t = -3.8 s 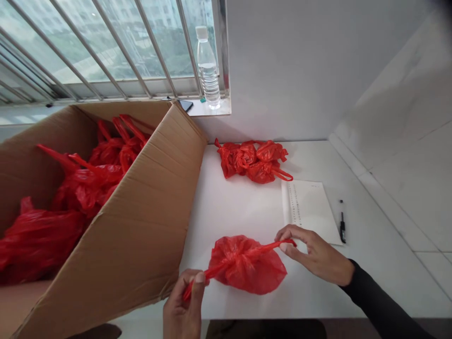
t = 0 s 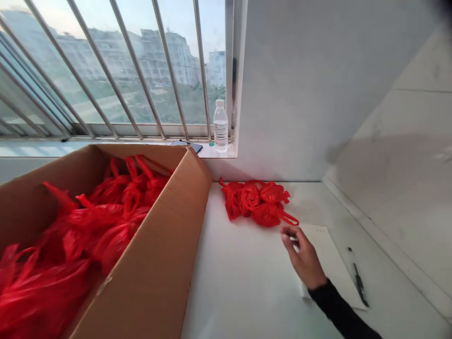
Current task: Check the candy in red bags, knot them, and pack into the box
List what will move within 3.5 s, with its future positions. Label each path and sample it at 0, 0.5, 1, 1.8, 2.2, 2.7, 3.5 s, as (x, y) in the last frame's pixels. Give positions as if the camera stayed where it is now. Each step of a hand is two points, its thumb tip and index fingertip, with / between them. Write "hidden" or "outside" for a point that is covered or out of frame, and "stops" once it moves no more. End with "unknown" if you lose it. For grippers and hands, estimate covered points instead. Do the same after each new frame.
red plastic candy bag: (273, 193) (271, 191) (279, 268) (276, 329) (275, 332) (272, 329) (271, 333)
right hand: (283, 233)/(281, 227) (277, 184)/(278, 183) (293, 259)/(284, 244) (291, 329)/(277, 315) (307, 316)/(299, 303) (314, 314)/(308, 298) outside

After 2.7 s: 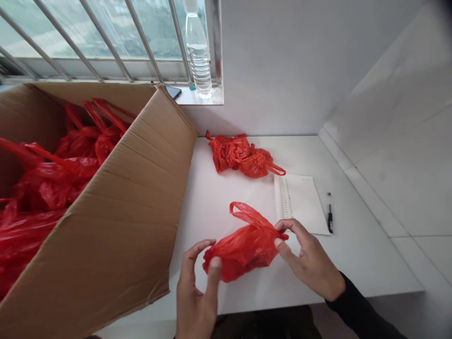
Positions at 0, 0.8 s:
left hand: (218, 257)/(212, 243) (221, 263)/(219, 263)
right hand: (277, 239)/(275, 229) (265, 268)/(251, 265)

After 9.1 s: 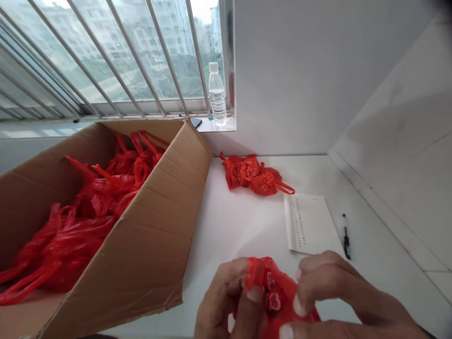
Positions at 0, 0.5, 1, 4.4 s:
red plastic candy bag: hidden hidden (260, 290) (36, 245)

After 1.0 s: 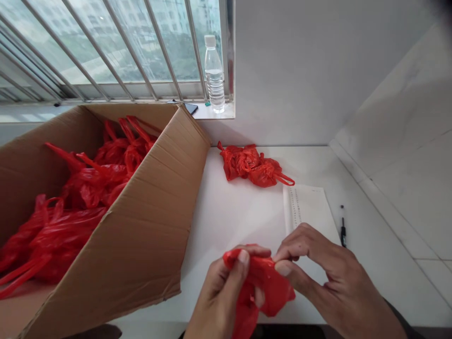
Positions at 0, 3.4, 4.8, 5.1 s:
red plastic candy bag: (260, 287) (30, 259) hidden (74, 232)
red plastic candy bag: (265, 173) (265, 173) (260, 176) (260, 218)
left hand: (247, 253)/(262, 255) (94, 251)/(101, 244) unknown

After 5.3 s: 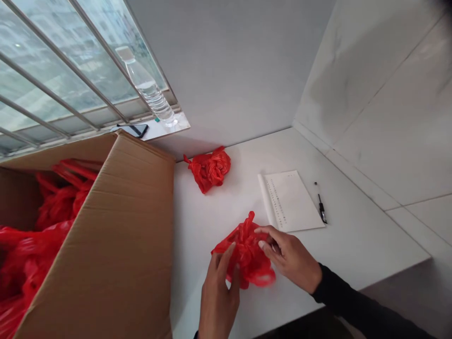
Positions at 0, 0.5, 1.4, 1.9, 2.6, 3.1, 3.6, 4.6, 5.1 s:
red plastic candy bag: (244, 252) (239, 255) (230, 262) (226, 270) (220, 284) (224, 293) (223, 300) (223, 300) (227, 299)
left hand: (233, 265)/(236, 243) (208, 268)/(209, 263) (206, 269)/(205, 264) (203, 290)/(199, 279) (189, 298)/(183, 299) (201, 310)/(206, 336) (193, 333)/(195, 313) (203, 319)/(198, 289) (206, 325)/(200, 301)
right hand: (260, 248)/(254, 238) (273, 248)/(271, 250) (268, 233)/(273, 241) (255, 265)/(237, 260) (255, 277)/(241, 275) (257, 255)/(252, 262) (263, 274)/(251, 271) (253, 266)/(251, 268) (263, 263)/(249, 251)

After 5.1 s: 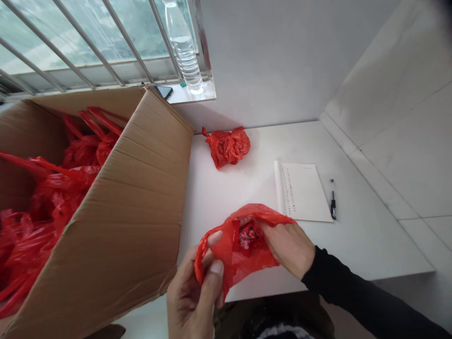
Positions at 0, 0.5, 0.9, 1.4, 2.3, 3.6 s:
red plastic candy bag: (245, 245) (245, 244) (249, 245) (244, 245) (246, 282) (233, 269)
left hand: (220, 264)/(215, 245) (221, 259)/(215, 241) (222, 256)/(219, 234) (219, 262)/(215, 242) (227, 266)/(236, 266) (238, 248)/(249, 242)
right hand: (266, 235)/(253, 224) (263, 248)/(244, 233) (275, 235)/(268, 233) (269, 231)/(264, 210) (249, 268)/(241, 235) (261, 248)/(261, 251)

